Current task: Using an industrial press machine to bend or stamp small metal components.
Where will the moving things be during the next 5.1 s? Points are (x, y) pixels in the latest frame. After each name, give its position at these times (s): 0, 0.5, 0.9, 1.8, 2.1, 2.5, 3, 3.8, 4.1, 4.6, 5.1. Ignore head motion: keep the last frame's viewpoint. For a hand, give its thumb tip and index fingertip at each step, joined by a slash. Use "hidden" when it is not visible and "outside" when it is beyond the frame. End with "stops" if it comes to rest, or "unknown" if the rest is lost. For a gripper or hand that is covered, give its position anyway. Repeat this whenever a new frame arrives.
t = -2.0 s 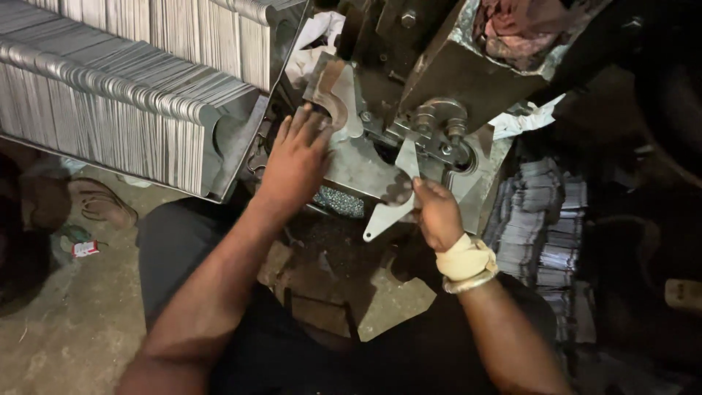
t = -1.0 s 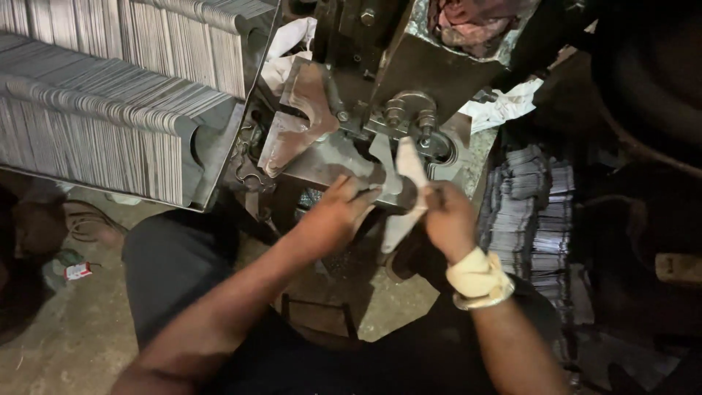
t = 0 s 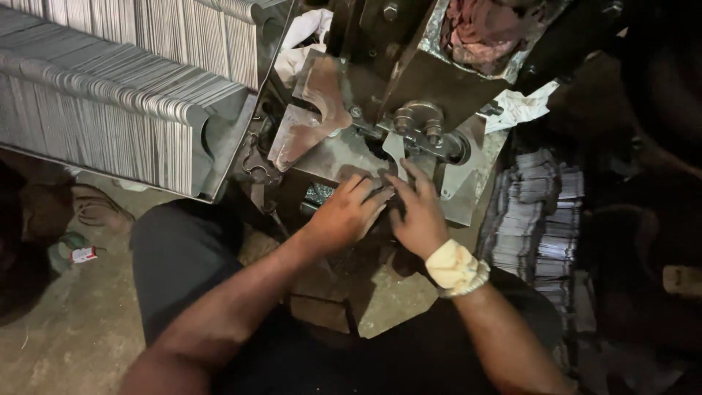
flat V-shaped metal plate: (400, 172) (408, 207) (408, 195) (476, 187) (478, 159) (475, 158) (475, 158) (475, 158) (475, 158) hidden hidden
flat V-shaped metal plate: (335, 116) (335, 116) (341, 127) (403, 184) (403, 175) (401, 176) (383, 188) (402, 192) (410, 193) (478, 157) (478, 161)
flat V-shaped metal plate: hidden hidden hidden (334, 116) (334, 116) (334, 116) (334, 116) (366, 153) (396, 184) (399, 174) (402, 179)
left hand: (378, 213)/(390, 191) (339, 164)/(337, 136) (327, 159)/(328, 136) (367, 212)/(386, 188) (374, 212)/(388, 186) (379, 212)/(389, 186) (362, 200)/(370, 165) (342, 177)/(349, 159) (364, 220)/(379, 197) (374, 209)/(388, 184) (375, 218)/(387, 192)
right hand: (403, 202)/(395, 176) (406, 195)/(396, 196) (413, 174)/(404, 180) (472, 187)/(470, 185) (492, 151)/(490, 150) (462, 165)/(465, 158) (400, 211)/(399, 201) (408, 173)/(395, 177) (413, 175)/(407, 179) (494, 147)/(491, 145) (460, 173)/(466, 164)

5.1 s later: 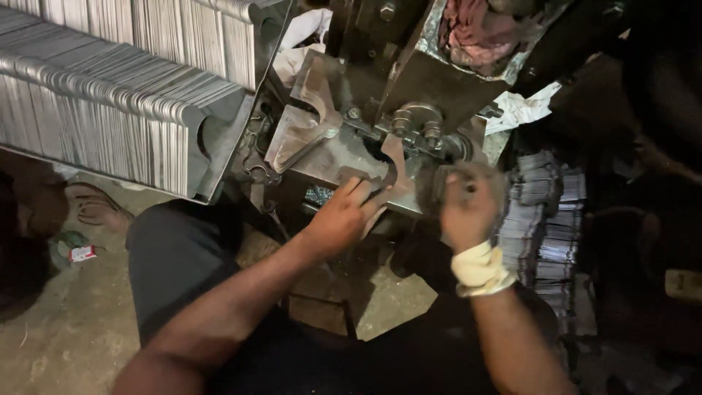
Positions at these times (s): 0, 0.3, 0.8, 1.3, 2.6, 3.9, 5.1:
flat V-shaped metal plate: (401, 179) (397, 180) (417, 206) (418, 204) (504, 165) (504, 165) hidden
flat V-shaped metal plate: (329, 123) (329, 123) (329, 123) (319, 155) (446, 193) (423, 186) (486, 158)
flat V-shaped metal plate: hidden hidden hidden hidden (354, 121) (355, 114) (403, 182)
left hand: (373, 218)/(386, 192) (379, 221)/(388, 197) (326, 167)/(325, 153) (332, 184)/(339, 161) (379, 216)/(404, 191) (334, 149)/(340, 122) (381, 211)/(389, 189)
right hand: (458, 173)/(465, 164) (395, 210)/(392, 178) (422, 197)/(414, 208) (429, 196)/(423, 202) (452, 179)/(457, 169) (421, 165)/(407, 172) (478, 150)/(488, 146)

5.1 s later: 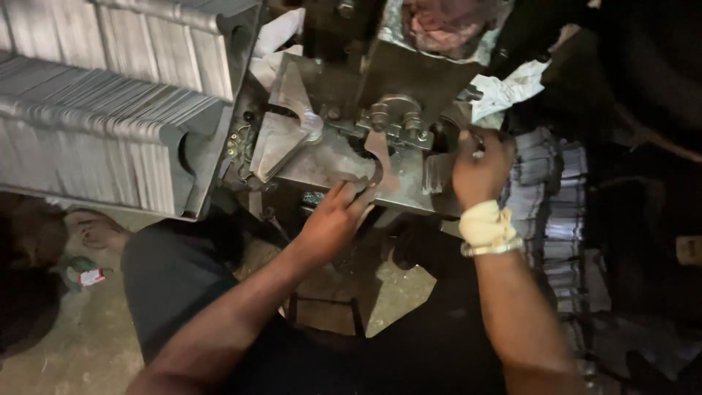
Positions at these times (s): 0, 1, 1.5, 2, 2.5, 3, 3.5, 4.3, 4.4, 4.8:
flat V-shaped metal plate: (387, 178) (418, 205) (442, 192) (438, 191) (470, 171) hidden hidden (494, 182) stops
flat V-shaped metal plate: (308, 124) (308, 124) (337, 154) (381, 182) (395, 191) (398, 185) (422, 218) (362, 200) (346, 201) (403, 196)
flat V-shaped metal plate: hidden hidden hidden (318, 141) (318, 141) (318, 141) (318, 141) (346, 166) (351, 169) (368, 184)
left hand: (367, 210)/(372, 187) (330, 174)/(328, 151) (333, 185)/(339, 150) (368, 224)/(383, 202) (375, 229)/(383, 211) (398, 231)/(410, 207) (346, 217)/(350, 197) unknown
right hand: (461, 138)/(471, 132) (430, 183)/(427, 196) (446, 178)/(442, 189) (455, 191)/(458, 192) (481, 161)/(493, 157) unknown

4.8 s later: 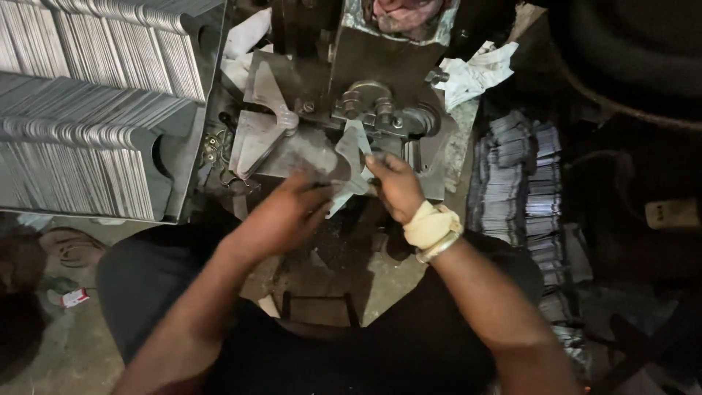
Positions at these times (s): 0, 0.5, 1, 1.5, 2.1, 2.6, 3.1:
flat V-shaped metal plate: (363, 173) (426, 136) (424, 122) (424, 122) (424, 122) (424, 122) hidden
flat V-shaped metal plate: (321, 165) (342, 164) (348, 172) (333, 201) (348, 176) (349, 172) (446, 125)
left hand: (324, 208)/(334, 186) (330, 210)/(332, 179) (318, 215)/(326, 184) (322, 212)/(319, 185) (249, 164)/(241, 141) (248, 164)/(246, 140) (245, 168)/(247, 139)
right hand: (369, 157)/(360, 160) (433, 117)/(430, 114) (394, 154)/(395, 138) (352, 200)/(342, 185) (348, 151)/(340, 158) (354, 156)/(347, 161) (451, 116)/(448, 114)

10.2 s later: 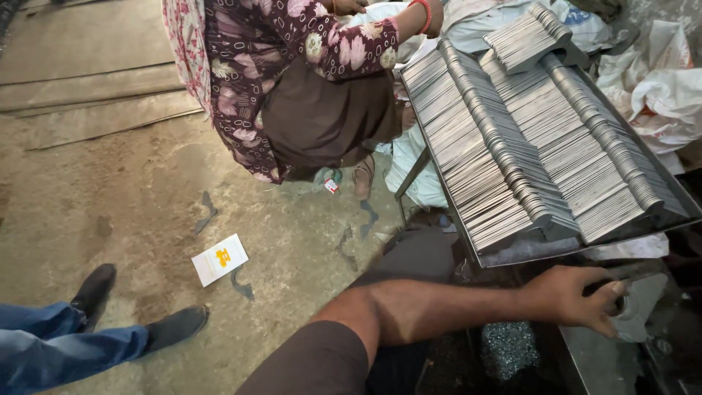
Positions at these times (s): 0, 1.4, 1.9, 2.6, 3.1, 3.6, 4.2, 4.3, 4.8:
flat V-shaped metal plate: (631, 319) (631, 319) (631, 319) (663, 361) outside outside outside outside outside
left hand: (619, 295)/(611, 294) (631, 308)/(635, 260) (588, 333)/(603, 326) (602, 365)/(629, 358) outside/(629, 394) outside outside outside (591, 302)/(611, 283)

